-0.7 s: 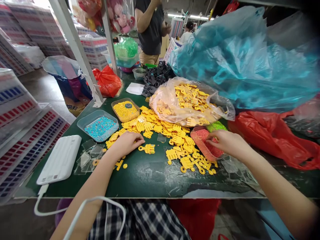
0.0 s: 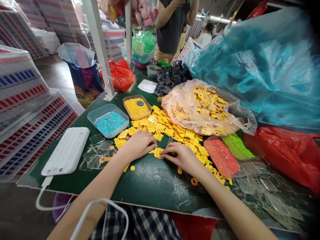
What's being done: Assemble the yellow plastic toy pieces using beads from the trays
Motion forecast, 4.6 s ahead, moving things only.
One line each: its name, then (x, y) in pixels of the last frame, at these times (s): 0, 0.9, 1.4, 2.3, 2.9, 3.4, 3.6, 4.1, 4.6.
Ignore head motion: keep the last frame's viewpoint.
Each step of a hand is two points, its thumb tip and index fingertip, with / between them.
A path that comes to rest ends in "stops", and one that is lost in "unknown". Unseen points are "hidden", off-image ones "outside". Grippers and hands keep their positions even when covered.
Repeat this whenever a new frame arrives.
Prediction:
yellow plastic maze toy piece: (158, 153) (161, 151) (164, 153) stops
clear plastic cover: (170, 141) (170, 141) (170, 141) (171, 142) (170, 139) (173, 146) (171, 150) stops
left hand: (157, 146)/(154, 146) (158, 149)/(154, 148) (159, 153)/(156, 149) (158, 147)/(154, 149) (168, 146)/(169, 141) (171, 145)/(167, 151) (171, 145)/(165, 154) (174, 149)/(166, 155) (171, 148)/(166, 154)
right hand: (162, 155)/(160, 157) (166, 157)/(163, 150) (165, 158)/(164, 155) (173, 146)/(174, 142) (177, 138)/(174, 141) (169, 148)/(171, 150) (173, 147)/(172, 156) (174, 148)/(174, 160) (175, 149)/(173, 159)

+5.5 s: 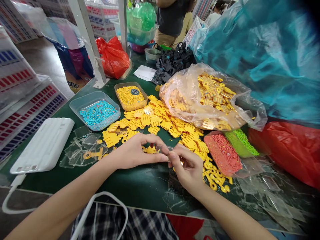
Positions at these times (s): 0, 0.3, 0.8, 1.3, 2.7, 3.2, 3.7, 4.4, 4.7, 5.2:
yellow plastic maze toy piece: (150, 150) (150, 150) (150, 150) (150, 150) (152, 153) (152, 153) (203, 113) hidden hidden hidden
clear plastic cover: (167, 152) (167, 153) (166, 154) (165, 154) (153, 153) (153, 153) (201, 114) hidden hidden hidden
left hand: (167, 158)/(166, 157) (166, 160)/(163, 161) (165, 146)/(159, 163) (162, 154)/(161, 161) (151, 159)/(154, 148) (149, 159)/(150, 150) (150, 131)/(154, 116) (120, 110)/(127, 107) (117, 110)/(123, 106) (83, 101)/(89, 98)
right hand: (169, 151)/(168, 166) (167, 152)/(168, 167) (167, 152)/(166, 165) (165, 151)/(164, 163) (156, 160)/(158, 151) (155, 159)/(158, 153) (210, 98)/(201, 111) (162, 127)/(162, 122) (168, 130)/(167, 128) (158, 147)/(152, 144)

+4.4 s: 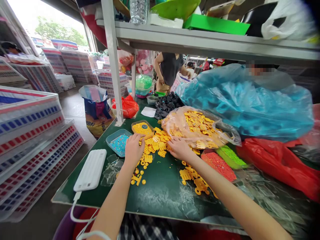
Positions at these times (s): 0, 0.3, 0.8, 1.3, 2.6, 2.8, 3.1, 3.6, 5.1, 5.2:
yellow plastic maze toy piece: hidden hidden (166, 164) (168, 172) (165, 174) (165, 172) (165, 169) (167, 168) (165, 170) (165, 170)
left hand: (143, 139)/(146, 137) (141, 140)/(143, 137) (121, 136)/(122, 134) (143, 159)/(145, 160) (147, 149)/(147, 147) (154, 147)/(152, 144) (163, 156)/(161, 151) (164, 155)/(162, 153) (149, 151)/(147, 153) (140, 150)/(139, 153)
right hand: (169, 150)/(169, 146) (174, 151)/(173, 150) (169, 164)/(165, 163) (172, 174)/(166, 167) (166, 180)/(170, 172) (165, 178)/(170, 171) (165, 175)/(169, 169) (169, 176)/(166, 165) (173, 164)/(174, 167) (173, 164)/(174, 167)

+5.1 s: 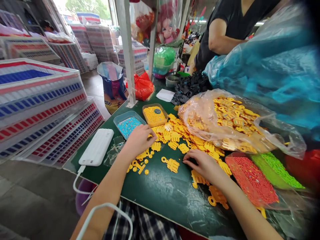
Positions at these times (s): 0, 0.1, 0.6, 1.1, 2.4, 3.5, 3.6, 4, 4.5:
left hand: (156, 139)/(154, 141) (147, 137)/(144, 139) (127, 118)/(129, 120) (137, 123)/(135, 120) (180, 158)/(179, 160) (180, 153)/(179, 154) (180, 154)/(179, 155) (180, 158)/(177, 159) (181, 158)/(178, 160)
right hand: (184, 160)/(184, 163) (183, 159)/(183, 163) (162, 157)/(162, 160) (176, 167)/(175, 161) (178, 168)/(178, 160) stops

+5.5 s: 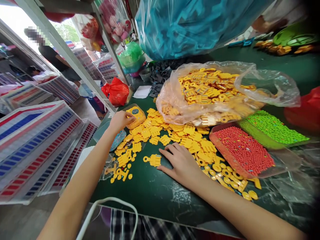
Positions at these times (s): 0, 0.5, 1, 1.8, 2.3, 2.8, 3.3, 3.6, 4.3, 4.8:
left hand: (135, 118)/(134, 119) (159, 157)/(160, 158) (157, 158)/(162, 157) (169, 149)/(166, 150) (166, 154)/(162, 156) (155, 143)/(153, 146) (185, 121)/(182, 122) (266, 162)/(273, 155) (263, 164)/(251, 162) (242, 153)/(240, 153)
right hand: (158, 166)/(159, 153) (159, 165)/(160, 162) (159, 166)/(161, 162) (156, 171)/(165, 174) (155, 189)/(165, 191) (154, 193)/(165, 193) (154, 200)/(153, 199) unknown

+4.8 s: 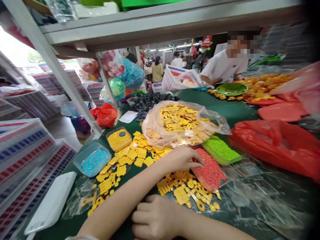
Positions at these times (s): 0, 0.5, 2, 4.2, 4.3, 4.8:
left hand: (202, 169)/(201, 169) (136, 175)/(137, 177) (140, 180)/(144, 181) (134, 179)/(136, 174) (135, 181)/(137, 176) (138, 182)/(138, 181)
right hand: outside/(141, 231) (142, 199)/(147, 201) (145, 194)/(151, 198) unknown

